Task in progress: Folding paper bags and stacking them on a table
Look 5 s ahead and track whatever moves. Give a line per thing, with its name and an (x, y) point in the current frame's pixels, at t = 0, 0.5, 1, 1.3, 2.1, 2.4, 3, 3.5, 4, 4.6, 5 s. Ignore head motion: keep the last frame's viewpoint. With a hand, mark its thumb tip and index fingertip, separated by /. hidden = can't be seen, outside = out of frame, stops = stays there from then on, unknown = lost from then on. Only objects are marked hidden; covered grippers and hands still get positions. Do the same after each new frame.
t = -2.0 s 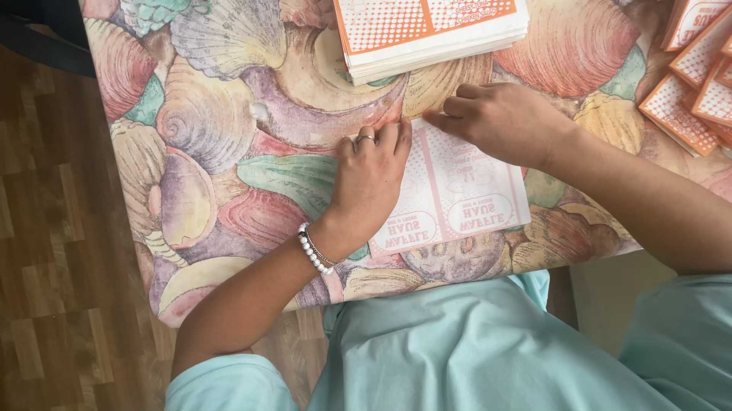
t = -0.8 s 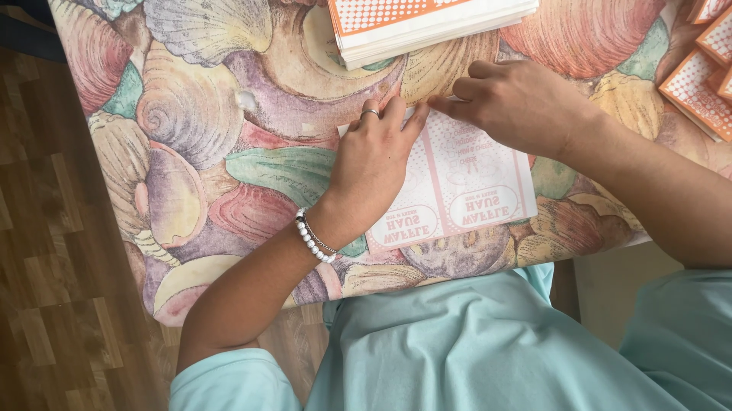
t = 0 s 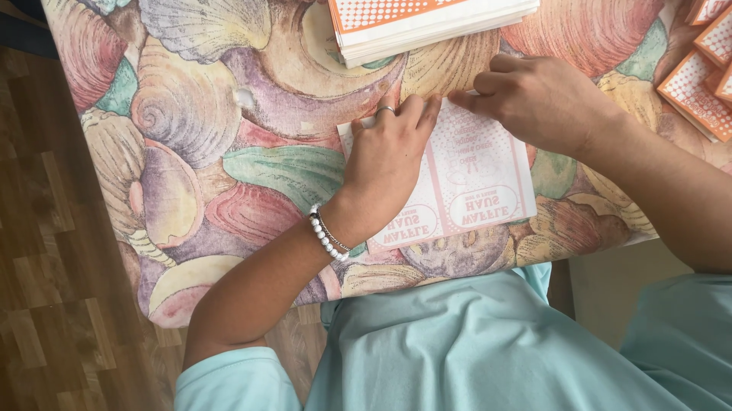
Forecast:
orange and white Waffle Haus paper bag: (437, 170) (439, 169) (439, 170) (439, 169) (439, 171) (436, 171) (435, 173) (442, 175) (521, 88) (481, 77) (467, 117)
left hand: (410, 133)/(435, 98) (416, 138)/(430, 96) (424, 131)/(445, 92) (422, 126)/(450, 97) (423, 127)/(445, 97) (359, 149)/(377, 114) (363, 149)/(376, 120) (448, 143)/(439, 94) (472, 114)/(473, 77) (405, 106)/(385, 128) (404, 121)/(408, 113)
right hand: (489, 97)/(456, 96) (496, 96)/(478, 96) (495, 97)/(477, 96) (501, 95)/(469, 96) (509, 93)/(473, 96) (506, 106)/(478, 97) (495, 106)/(484, 107) (528, 86)/(507, 87) (602, 42)/(596, 14) (664, 44)/outside (361, 24)/(384, 40)

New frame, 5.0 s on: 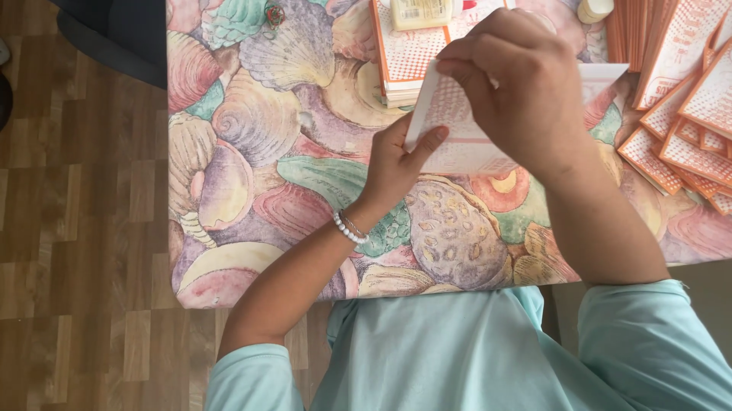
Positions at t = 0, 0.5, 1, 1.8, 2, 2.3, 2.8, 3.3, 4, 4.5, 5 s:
orange and white Waffle Haus paper bag: (492, 123) (441, 199) stops
left hand: (444, 131)/(444, 130) (381, 159)/(374, 145) (390, 173)/(380, 143) (393, 171)/(385, 128) (391, 171)/(381, 138) (390, 174)/(379, 139) (390, 174)/(381, 136) (390, 175)/(381, 137) (391, 173)/(375, 141) (393, 173)/(397, 118) (395, 164)/(405, 132)
right hand: (440, 52)/(450, 63) (394, 131)/(392, 127) (391, 134)/(390, 128) (386, 133)/(405, 143) (391, 140)/(409, 145) (396, 142)/(409, 146) (399, 138)/(409, 143) (402, 137)/(410, 142) (408, 142)/(389, 138) (418, 139)/(396, 138) (499, 125)/(475, 131)

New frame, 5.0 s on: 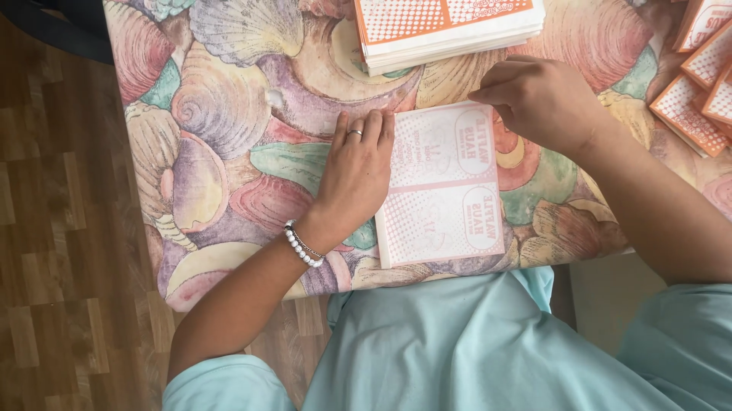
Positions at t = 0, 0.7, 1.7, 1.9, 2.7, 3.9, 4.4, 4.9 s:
left hand: (379, 149)/(388, 111) (380, 151)/(396, 109) (389, 147)/(403, 115) (396, 149)/(401, 112) (398, 137)/(413, 113) (384, 150)/(402, 117) (389, 155)/(406, 118) (391, 147)/(411, 114)
right hand: (502, 91)/(472, 100) (487, 111)/(461, 108) (479, 113)/(435, 109) (479, 113)/(447, 109) (513, 104)/(515, 121) (475, 118)/(472, 123) (429, 124)/(425, 125) (441, 123)/(437, 124)

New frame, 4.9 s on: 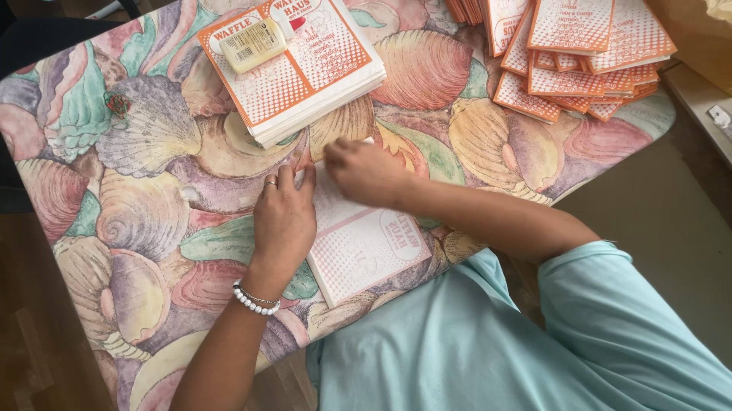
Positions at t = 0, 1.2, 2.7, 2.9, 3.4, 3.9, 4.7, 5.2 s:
orange and white Waffle Haus paper bag: (356, 220) (354, 162) (327, 142) (323, 171) (356, 159) (353, 162) (353, 161) (329, 162)
left hand: (302, 202)/(308, 169) (322, 143)/(292, 132) (281, 120)/(274, 113) (313, 140)/(316, 131) (325, 158)/(316, 135) (306, 150)/(314, 137) (313, 156)/(309, 132) (280, 147)/(288, 139)
right hand: (337, 168)/(337, 170) (370, 151)/(363, 122) (433, 134)/(393, 43) (347, 179)/(318, 62) (363, 134)/(378, 97) (372, 137)/(396, 110) (371, 138)/(396, 110) (353, 169)/(370, 130)

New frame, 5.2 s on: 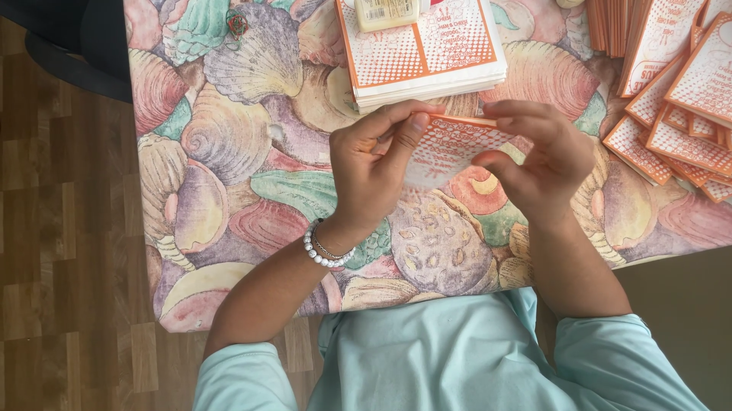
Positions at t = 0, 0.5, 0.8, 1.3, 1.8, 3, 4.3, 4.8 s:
orange and white Waffle Haus paper bag: (455, 146) (423, 136) (409, 131) (433, 127) (434, 125) (439, 112) (447, 159) (449, 160)
left hand: (421, 115)/(433, 109) (421, 104)/(436, 106) (396, 88)/(414, 91) (400, 96)/(411, 96) (409, 99)/(418, 95) (399, 99)/(403, 93) (409, 187)/(427, 153) (409, 188)/(426, 156)
right hand: (470, 161)/(503, 128) (445, 161)/(469, 138) (439, 152)/(457, 140) (480, 135)/(498, 105) (487, 129)/(501, 127) (415, 133)/(419, 133) (449, 191)/(449, 190) (466, 192)/(469, 190)

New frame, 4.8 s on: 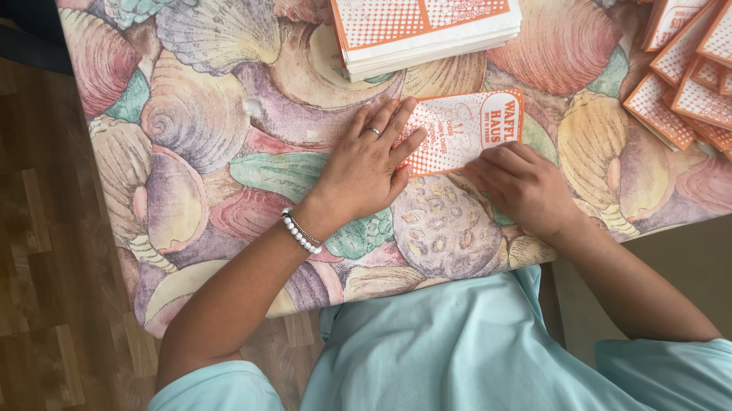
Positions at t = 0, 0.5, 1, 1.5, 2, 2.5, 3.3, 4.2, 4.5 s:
orange and white Waffle Haus paper bag: (452, 135) (448, 135) (446, 134) (449, 133) (455, 130) (493, 131) hidden outside outside
orange and white Waffle Haus paper sheet: (424, 18) (424, 18) (424, 18) (424, 18) (424, 18) (424, 18) (424, 18) outside outside
left hand: (407, 169)/(424, 131) (407, 170)/(424, 130) (408, 171)/(433, 137) (411, 169)/(425, 130) (417, 149)/(420, 115) (450, 105)/(453, 87) (372, 78)/(371, 25) (362, 43)/(341, 31) (351, 35)/(340, 38)
right hand: (471, 171)/(473, 168) (433, 114)/(418, 100) (505, 150)/(490, 150) (452, 142)/(431, 115) (517, 111)/(498, 89) (570, 100)/(608, 48) unknown

